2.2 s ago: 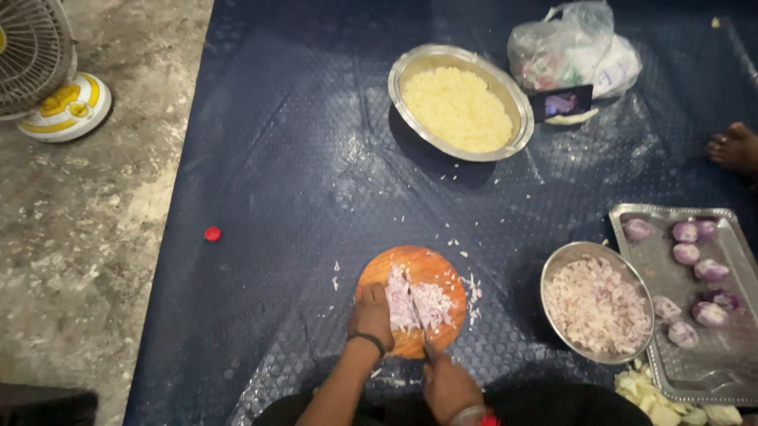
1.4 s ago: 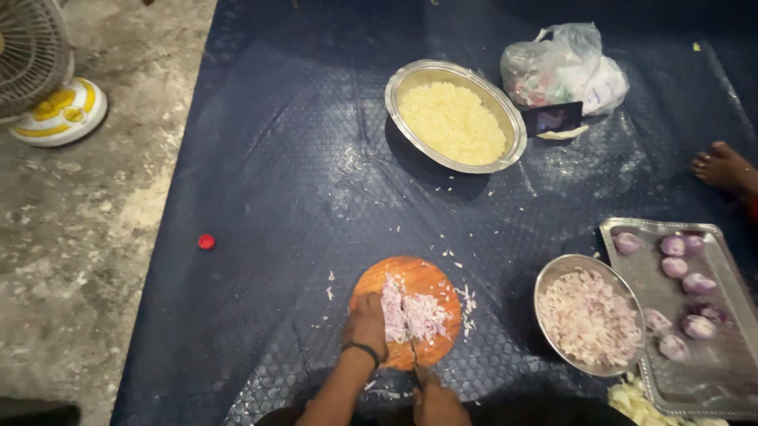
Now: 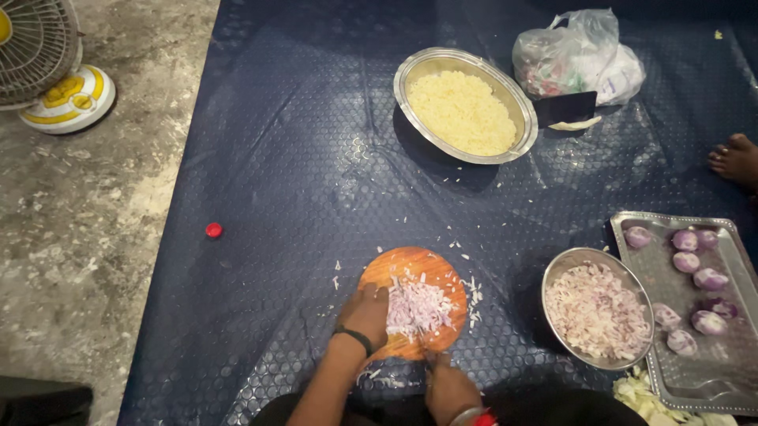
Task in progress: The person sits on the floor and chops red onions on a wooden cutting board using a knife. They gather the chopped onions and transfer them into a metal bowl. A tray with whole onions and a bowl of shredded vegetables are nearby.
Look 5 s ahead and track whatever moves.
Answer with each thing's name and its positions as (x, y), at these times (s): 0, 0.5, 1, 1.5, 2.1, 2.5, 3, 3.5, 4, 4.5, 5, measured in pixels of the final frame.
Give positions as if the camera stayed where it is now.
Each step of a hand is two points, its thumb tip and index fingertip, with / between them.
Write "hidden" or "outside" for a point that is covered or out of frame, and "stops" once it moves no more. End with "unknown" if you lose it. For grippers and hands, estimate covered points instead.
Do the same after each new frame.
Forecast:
kitchen knife with dark handle: (417, 331) (417, 310) (418, 316) (419, 320) (412, 327) (412, 330) (408, 326) (412, 311) (407, 305) (424, 320) (430, 351)
left hand: (378, 322)/(383, 296) (376, 321)/(380, 300) (376, 322)/(377, 300) (378, 316)/(377, 293) (379, 324)/(379, 301) (376, 332)/(375, 309) (377, 334)/(376, 318) (378, 327)/(376, 307) (372, 321)/(370, 302) (377, 299)/(379, 276) (363, 277)/(374, 259)
right hand: (430, 371)/(441, 360) (433, 346)/(430, 332) (436, 360)/(434, 338) (434, 367)/(442, 349) (422, 367)/(427, 347) (421, 357)/(421, 338) (425, 362)/(428, 345) (428, 356)/(424, 335) (422, 347)/(421, 327) (436, 366)/(441, 344) (476, 378)/(477, 361)

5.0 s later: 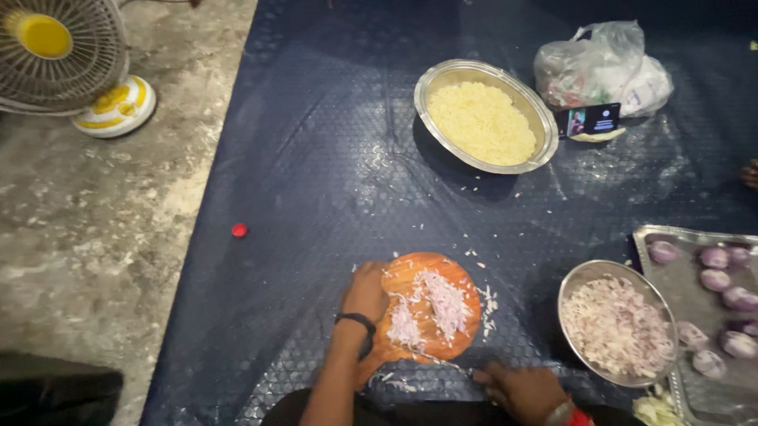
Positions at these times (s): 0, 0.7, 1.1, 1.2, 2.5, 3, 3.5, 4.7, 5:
kitchen knife with dark handle: (444, 362) (455, 314) (433, 322) (431, 319) (420, 321) (425, 330) (421, 329) (410, 326) (430, 320)
left hand: (378, 285)/(389, 267) (408, 340)/(413, 311) (395, 337)/(400, 313) (399, 336)/(398, 312) (391, 339)/(389, 312) (397, 335)/(386, 300) (394, 343)/(388, 316) (393, 339)/(389, 319) (403, 340)/(402, 307)
right hand: (490, 392)/(492, 375) (473, 356)/(477, 337) (447, 359)/(449, 341) (449, 363)/(450, 344) (437, 368)/(436, 351) (436, 366)/(448, 354) (433, 376)/(435, 352) (425, 371)/(426, 356) (440, 371)/(445, 352)

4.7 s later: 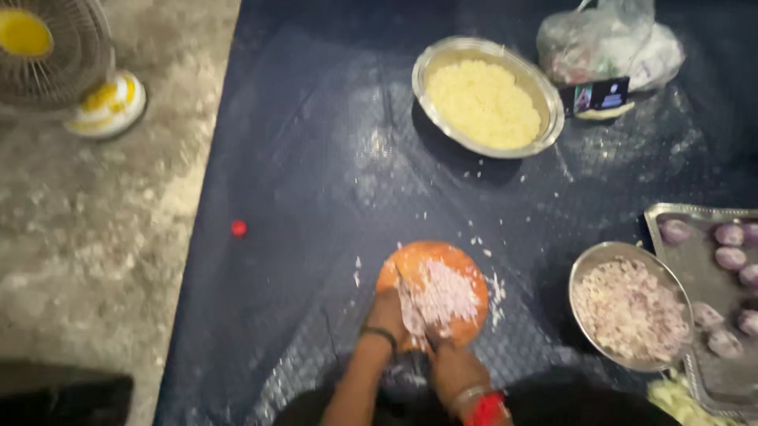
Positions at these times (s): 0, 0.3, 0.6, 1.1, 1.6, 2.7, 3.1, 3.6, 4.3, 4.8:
kitchen knife with dark handle: (417, 312) (437, 306) (441, 304) (435, 329) (428, 315) (422, 313) (423, 327) (415, 314) (423, 319) (420, 320)
left hand: (399, 325)/(395, 305) (409, 326)/(409, 293) (411, 320)/(421, 298) (401, 332)/(401, 308) (397, 345)/(397, 336) (399, 321)/(399, 318) (398, 318)/(401, 314) (400, 326)/(405, 317) (407, 329)/(404, 318) (394, 325)/(396, 316)
right hand: (432, 357)/(433, 342) (448, 357)/(452, 338) (452, 350)/(457, 329) (448, 386)/(452, 359) (444, 361)/(450, 349) (438, 356)/(443, 348) (439, 376)/(444, 356) (437, 363)/(437, 347) (436, 367)/(445, 350) (438, 368)/(443, 350)

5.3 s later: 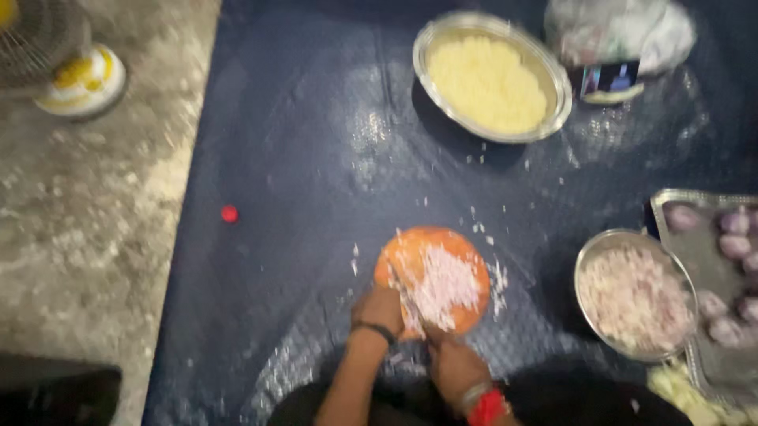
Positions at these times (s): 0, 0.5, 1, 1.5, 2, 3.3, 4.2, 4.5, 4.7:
left hand: (392, 314)/(391, 311) (400, 314)/(399, 306) (391, 301)/(394, 297) (393, 300)/(393, 300) (394, 296)/(394, 294) (394, 302)/(392, 295) (398, 303)/(391, 297) (389, 305)/(386, 295) (388, 307)/(383, 298)
right hand: (435, 356)/(432, 334) (434, 339)/(433, 320) (440, 354)/(446, 334) (431, 346)/(428, 328) (430, 351)/(438, 337) (432, 337)/(430, 316) (421, 343)/(429, 329) (425, 349)/(431, 333) (422, 339)/(423, 317)

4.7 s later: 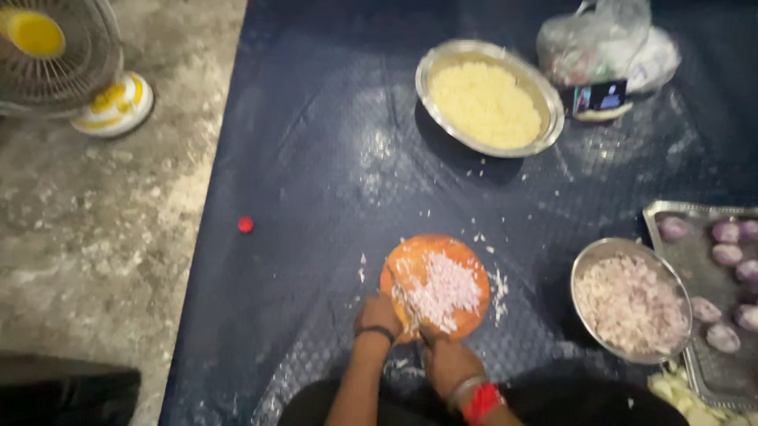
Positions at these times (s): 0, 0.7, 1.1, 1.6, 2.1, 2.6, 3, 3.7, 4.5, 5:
kitchen knife with dark handle: (410, 308) (447, 309) (444, 317) (444, 293) (445, 311) (433, 307) (426, 303) (422, 301) (416, 314) (409, 306)
left hand: (392, 318)/(388, 310) (406, 336)/(397, 315) (390, 296)/(390, 275) (415, 328)/(412, 298) (432, 342)/(405, 296) (407, 330)/(403, 306) (398, 322)/(401, 306) (402, 327)/(404, 308) (395, 332)/(396, 316) (400, 338)/(395, 327)
right hand: (425, 350)/(427, 329) (458, 345)/(459, 324) (461, 359)/(465, 341) (457, 335)/(459, 317) (459, 356)/(463, 337) (452, 351)/(452, 338) (443, 352)/(443, 345) (433, 339)/(442, 330) (431, 361)/(434, 343) (425, 356)/(436, 350)

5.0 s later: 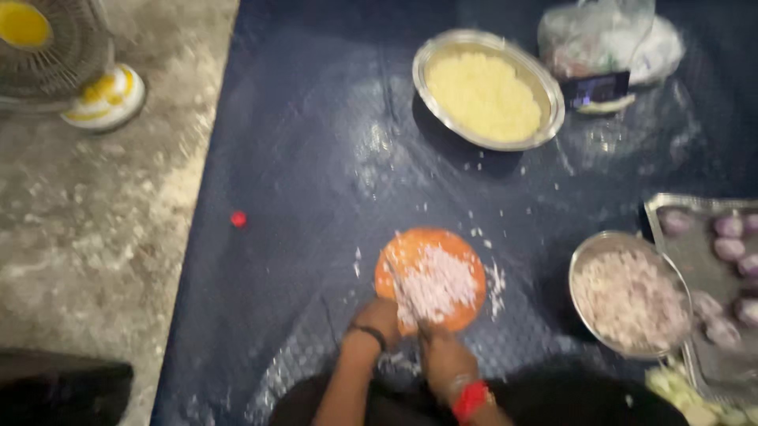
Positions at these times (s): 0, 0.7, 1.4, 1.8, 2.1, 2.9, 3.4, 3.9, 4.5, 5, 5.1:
kitchen knife with dark handle: (407, 301) (408, 310) (408, 316) (407, 321) (429, 292) (467, 309) (518, 290) (508, 295) (595, 313) (642, 340) (637, 345)
round wooden cutting board: (430, 283) (430, 283) (430, 283) (430, 283) (430, 283) (430, 283) (430, 283) (425, 281) (448, 272) (581, 276) (604, 284)
small pile of chopped red onion: (437, 284) (436, 286) (439, 286) (439, 286) (446, 276) (471, 283) (449, 289) (443, 286) (472, 276) (635, 287) (658, 296)
left hand: (398, 333)/(393, 322) (399, 339)/(396, 324) (377, 319)/(378, 309) (376, 320)/(378, 313) (414, 348)/(421, 292) (474, 385)/(494, 316) (436, 326)/(428, 322) (388, 342)/(382, 332) (417, 343)/(402, 314) (552, 353)/(536, 331) (579, 352)/(562, 330)
right hand: (424, 351)/(436, 344) (426, 349)/(427, 331) (425, 362)/(433, 347) (426, 364)/(440, 353) (444, 340)/(446, 346) (496, 347)/(512, 335) (537, 321)/(536, 316) (533, 330)/(531, 323) (622, 379)/(621, 349) (680, 408)/(676, 385) (684, 408)/(674, 385)

